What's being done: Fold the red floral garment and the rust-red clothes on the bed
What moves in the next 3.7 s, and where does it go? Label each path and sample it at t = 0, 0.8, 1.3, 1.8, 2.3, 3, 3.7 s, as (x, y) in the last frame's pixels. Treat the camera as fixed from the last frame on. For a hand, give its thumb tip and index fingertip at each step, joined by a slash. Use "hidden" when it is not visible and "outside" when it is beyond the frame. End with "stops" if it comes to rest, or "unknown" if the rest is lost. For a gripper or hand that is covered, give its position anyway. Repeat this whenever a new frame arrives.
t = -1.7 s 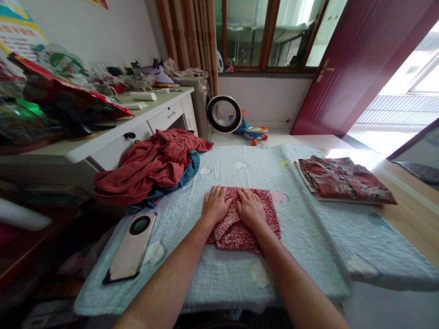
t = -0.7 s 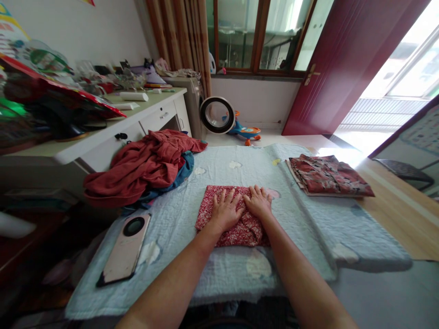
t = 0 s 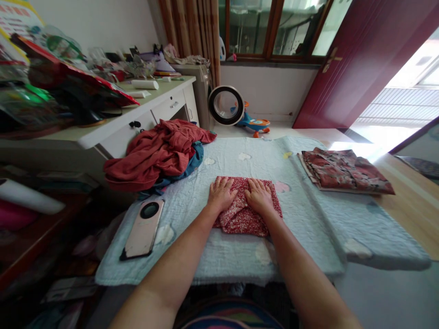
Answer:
right hand: (247, 190)/(248, 180) (269, 199)/(271, 201) (268, 194)/(269, 190) (268, 194)/(265, 191) (262, 222)/(261, 218) (257, 187)/(255, 185) (239, 184)/(235, 180)

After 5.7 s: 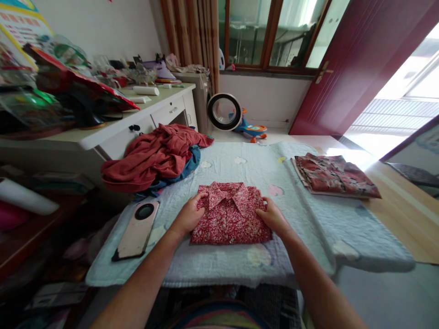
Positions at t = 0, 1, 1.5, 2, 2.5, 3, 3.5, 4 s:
left hand: (205, 210)/(208, 196) (216, 189)/(217, 181) (221, 195)/(223, 190) (212, 185)/(217, 180) (215, 184)/(219, 177) (212, 186)/(216, 180) (224, 200)/(226, 190) (207, 195)/(204, 196)
right hand: (257, 209)/(258, 199) (256, 191)/(258, 187) (235, 206)/(236, 195) (246, 183)/(243, 182) (244, 185)/(241, 183) (245, 185)/(245, 183) (234, 199)/(236, 190) (234, 199)/(235, 190)

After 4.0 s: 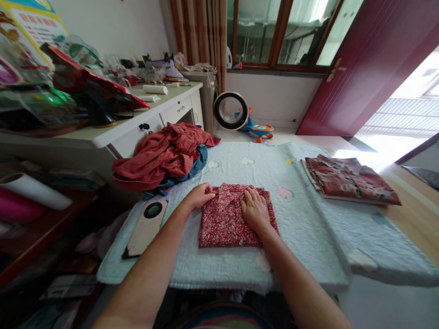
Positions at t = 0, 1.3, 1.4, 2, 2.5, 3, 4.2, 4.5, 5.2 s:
left hand: (215, 196)/(211, 196) (237, 213)/(235, 198) (236, 212)/(234, 198) (228, 211)/(229, 201) (228, 218)/(227, 204) (207, 210)/(203, 200) (214, 197)/(216, 190) (211, 196)/(215, 195) (211, 192)/(216, 190)
right hand: (243, 200)/(243, 192) (247, 203)/(249, 192) (248, 203)/(249, 192) (248, 208)/(243, 206) (248, 210)/(248, 198) (267, 212)/(273, 214) (244, 212)/(243, 201) stops

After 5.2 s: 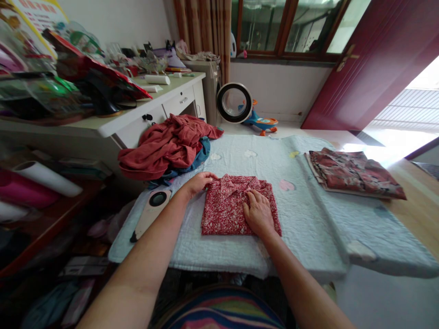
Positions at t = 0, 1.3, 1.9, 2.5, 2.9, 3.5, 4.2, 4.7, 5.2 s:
left hand: (214, 182)/(218, 181) (217, 184)/(214, 187) (214, 182)/(212, 185) (238, 212)/(236, 193) (238, 213)/(236, 196) (237, 212)/(235, 196) (253, 221)/(253, 205) (243, 221)/(243, 203) (237, 219)/(236, 200)
right hand: (246, 202)/(246, 192) (245, 202)/(245, 192) (246, 202)/(246, 192) (245, 201)/(244, 193) (253, 196)/(254, 185) (263, 189)/(259, 185) (267, 188)/(265, 181) (249, 198)/(247, 190) (249, 203)/(244, 196)

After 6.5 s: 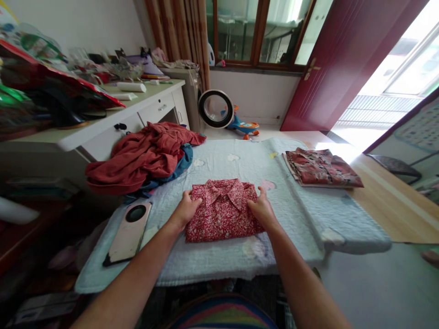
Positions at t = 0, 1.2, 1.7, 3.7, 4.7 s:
red floral shirt: (224, 211) (318, 169) (329, 164) (318, 165) (318, 165)
left hand: (202, 199)/(196, 190) (303, 168)/(302, 150) (318, 161)/(320, 149) (249, 183)/(248, 171) (214, 185)/(215, 178)
right hand: (251, 201)/(257, 187) (344, 168)/(336, 152) (354, 161)/(345, 151) (331, 153)/(336, 147) (240, 185)/(243, 179)

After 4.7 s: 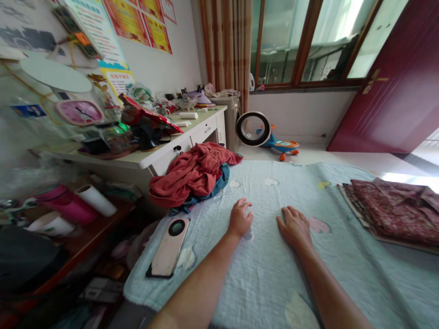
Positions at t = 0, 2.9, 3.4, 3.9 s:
rust-red garment: (192, 172) (268, 204) (254, 198) (254, 197)
left hand: (250, 212)/(251, 204) (273, 245)/(277, 216) (218, 239)/(221, 225) (183, 243)/(174, 229)

